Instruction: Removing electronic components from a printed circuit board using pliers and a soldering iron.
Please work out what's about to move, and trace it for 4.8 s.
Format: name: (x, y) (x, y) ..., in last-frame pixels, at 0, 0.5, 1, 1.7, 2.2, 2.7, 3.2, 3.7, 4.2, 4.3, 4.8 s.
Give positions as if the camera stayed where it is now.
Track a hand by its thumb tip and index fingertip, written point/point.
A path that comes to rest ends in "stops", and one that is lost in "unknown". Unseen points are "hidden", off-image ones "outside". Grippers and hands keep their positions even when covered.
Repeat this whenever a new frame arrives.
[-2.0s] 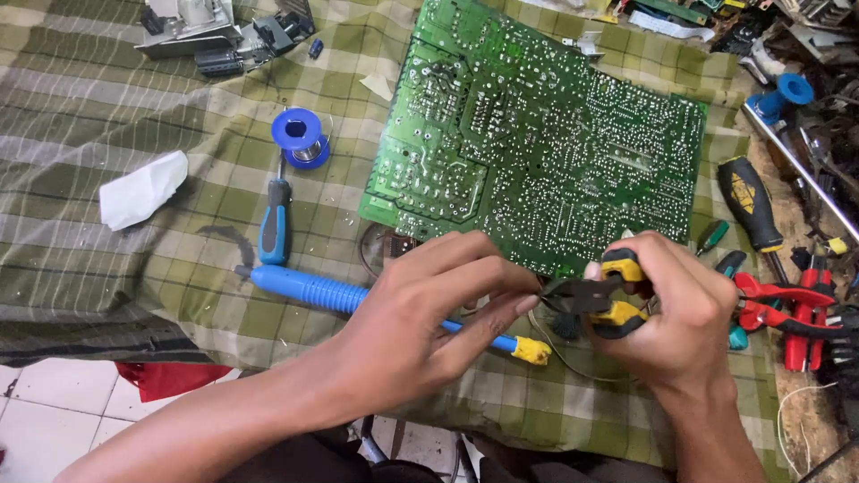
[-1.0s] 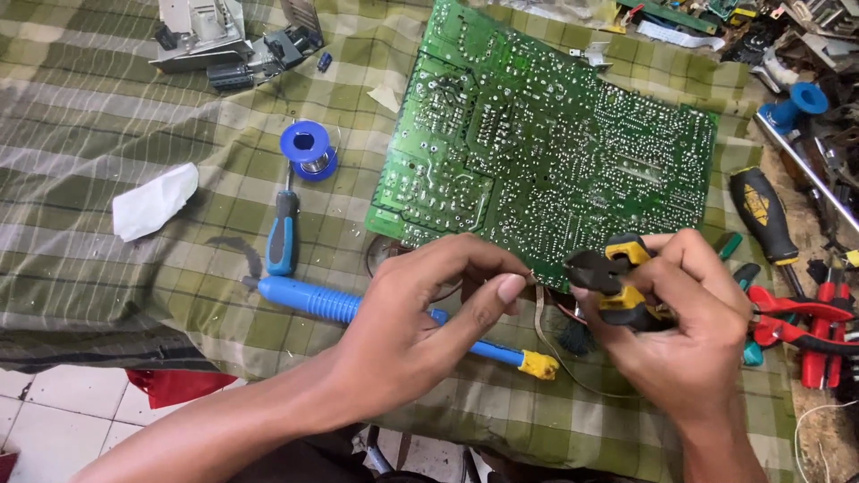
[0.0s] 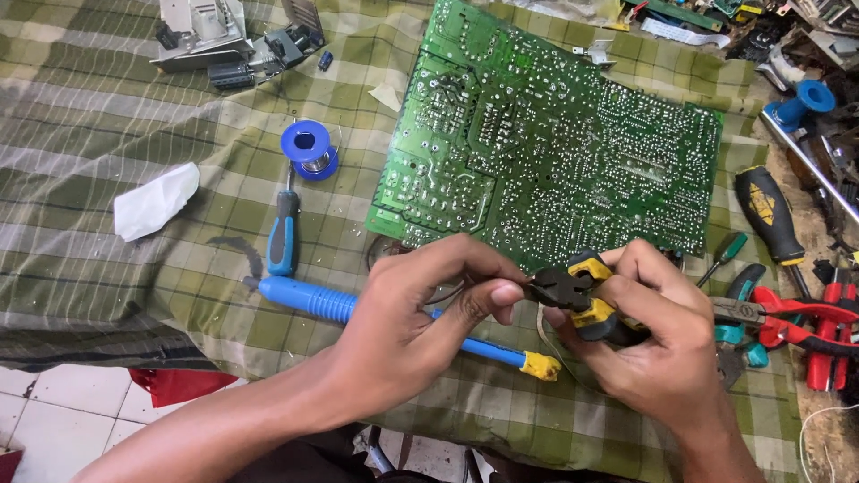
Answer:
yellow and black cutting pliers: (588, 297) (588, 305) (596, 308) (669, 255) (596, 295) stops
short thin wire piece: (526, 283) (525, 282) (536, 281) (515, 264) (533, 278) stops
right hand: (551, 308)/(580, 312) (558, 305)/(600, 323) (585, 296)/(626, 334) (635, 249)/(677, 295) (563, 288)/(585, 292) (558, 293)/(580, 299) (552, 293)/(594, 310) (552, 294)/(578, 301) (558, 295)/(583, 301) (555, 296)/(577, 298) (558, 299)/(575, 291)

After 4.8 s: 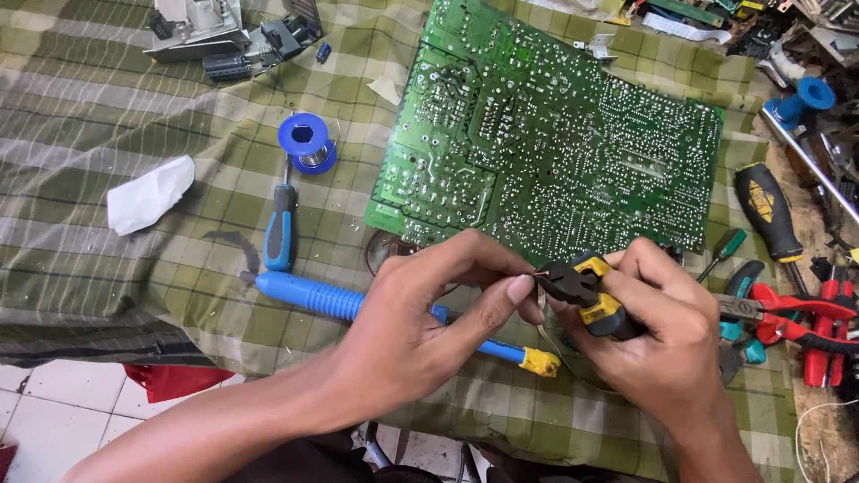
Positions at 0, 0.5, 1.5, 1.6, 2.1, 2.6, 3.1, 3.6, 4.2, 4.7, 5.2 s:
yellow and black cutting pliers: (595, 291) (595, 292) (597, 300) (601, 297) (591, 293) (592, 299) (613, 300) (606, 293) (576, 328) (566, 315) (611, 308)
short thin wire piece: (538, 275) (539, 275) (534, 267) (538, 273) (535, 276) (529, 272) (509, 273) (511, 266) (524, 288) (513, 282) (502, 281)
left hand: (526, 288)/(528, 286) (524, 289)/(528, 286) (526, 285)/(526, 285) (528, 289)/(526, 290) (523, 293)/(532, 290) (521, 289)/(520, 297) (499, 283)/(488, 302) (504, 276)/(502, 276) (499, 308)/(506, 313) (502, 295)/(482, 307) (489, 301)/(468, 334)
right hand: (559, 295)/(577, 287) (556, 294)/(570, 282) (574, 291)/(622, 332) (573, 292)/(622, 321) (549, 297)/(576, 297) (561, 294)/(596, 311) (606, 264)/(642, 338) (608, 288)/(634, 318) (531, 335)/(599, 373) (535, 322)/(585, 350) (590, 276)/(634, 335)

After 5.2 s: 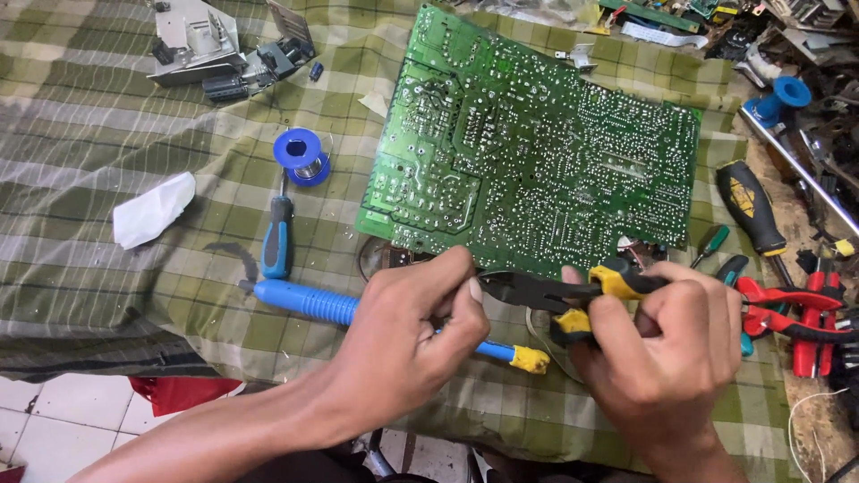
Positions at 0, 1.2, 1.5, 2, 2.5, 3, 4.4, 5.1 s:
yellow and black cutting pliers: (585, 301) (527, 331) (535, 323) (557, 305) (558, 316) (550, 313) (554, 307) (553, 305)
short thin wire piece: (479, 276) (477, 286) (479, 283) (486, 280) (491, 292) (492, 278) (498, 278) (498, 273)
left hand: (467, 296)/(448, 327) (476, 307)/(442, 326) (475, 300)/(443, 319) (487, 298)/(447, 326) (476, 304)/(460, 324) (477, 292)/(482, 299) (484, 293)/(484, 299) (483, 290)/(488, 293)
right hand: (564, 270)/(608, 325) (499, 360)/(507, 376) (500, 341)/(548, 360) (543, 309)/(573, 323) (516, 335)/(552, 350) (516, 338)/(543, 333) (517, 328)/(582, 345) (518, 329)/(567, 340)

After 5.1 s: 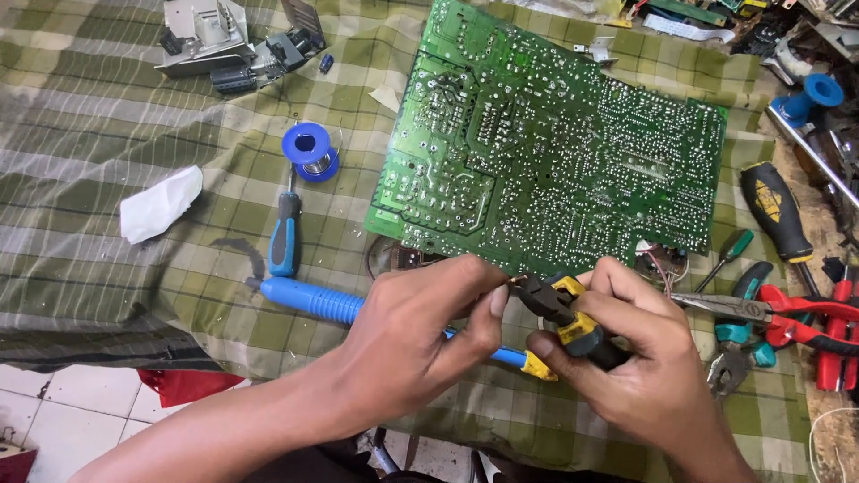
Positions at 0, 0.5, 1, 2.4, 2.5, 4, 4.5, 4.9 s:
yellow and black cutting pliers: (569, 313) (569, 311) (568, 309) (589, 306) (592, 308) (601, 318) (587, 306) (587, 303)
left hand: (498, 298)/(502, 300) (498, 298)/(498, 299) (499, 300)/(500, 296) (512, 297)/(516, 290) (514, 302)/(522, 296) (513, 295)/(514, 299) (511, 299)/(517, 299) (506, 280)/(501, 294)
right hand: (531, 336)/(583, 349) (531, 334)/(594, 353) (533, 333)/(584, 349) (545, 315)/(580, 322) (549, 317)/(580, 321) (571, 314)/(619, 349) (543, 314)/(571, 313) (554, 304)/(596, 323)

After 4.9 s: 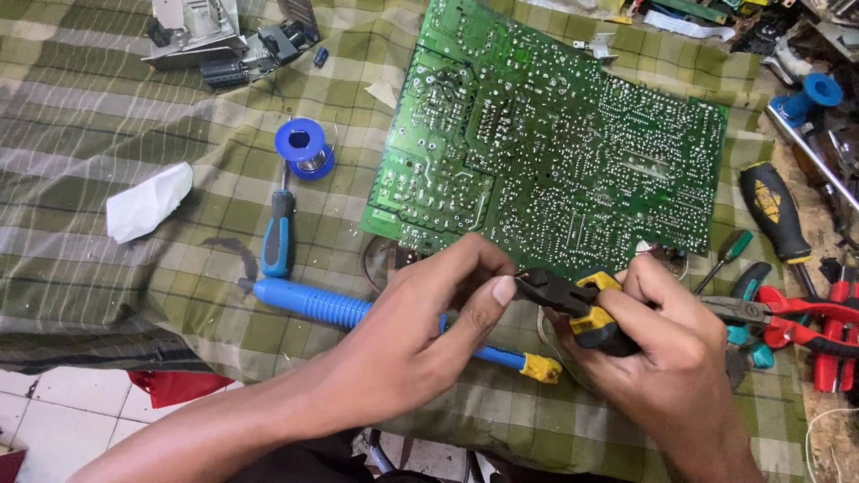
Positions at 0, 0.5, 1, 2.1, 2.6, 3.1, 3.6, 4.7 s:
yellow and black cutting pliers: (591, 307) (613, 317) (621, 302) (543, 352) (573, 323) (576, 317) (741, 218) (750, 252)
short thin wire piece: (518, 276) (498, 286) (520, 283) (492, 300) (490, 287) (504, 300) (526, 331) (567, 351)
left hand: (511, 287)/(504, 300) (492, 313)/(471, 335) (506, 299)/(506, 290) (480, 316)/(457, 343) (486, 303)/(457, 346) (494, 315)/(459, 346) (512, 348)/(475, 358) (544, 364)/(510, 365)
right hand: (557, 309)/(600, 328) (629, 301)/(635, 343) (618, 299)/(648, 330) (516, 386)/(507, 396) (564, 329)/(591, 328) (535, 343)/(561, 338) (718, 244)/(755, 264) (586, 356)/(584, 332)

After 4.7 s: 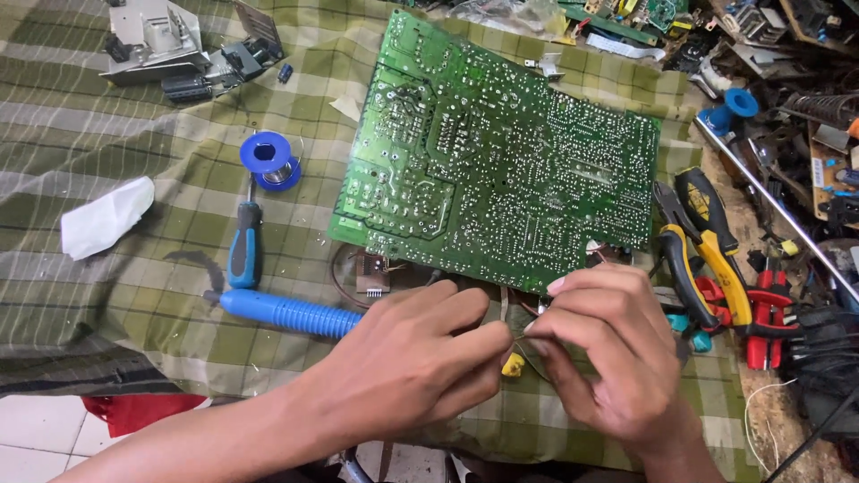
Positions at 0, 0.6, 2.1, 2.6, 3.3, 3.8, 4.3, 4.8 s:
short thin wire piece: (519, 337) (516, 313) (421, 206) (424, 190) (427, 172) (423, 179) stops
orange-handled soldering iron: (852, 127) (852, 127) outside (772, 117) (574, 204) (557, 211) (555, 214) (554, 220)
left hand: (501, 350)/(469, 352) (492, 329)/(463, 330) (414, 215)/(403, 214) (403, 150)/(399, 146) (406, 164)/(407, 158) (416, 183)/(409, 173) stops
right hand: (536, 339)/(535, 319) (551, 313)/(549, 298) outside (801, 173)/(812, 161) (627, 222)/(645, 216) (609, 229)/(628, 221) (609, 231)/(627, 224) (611, 244)/(632, 234)

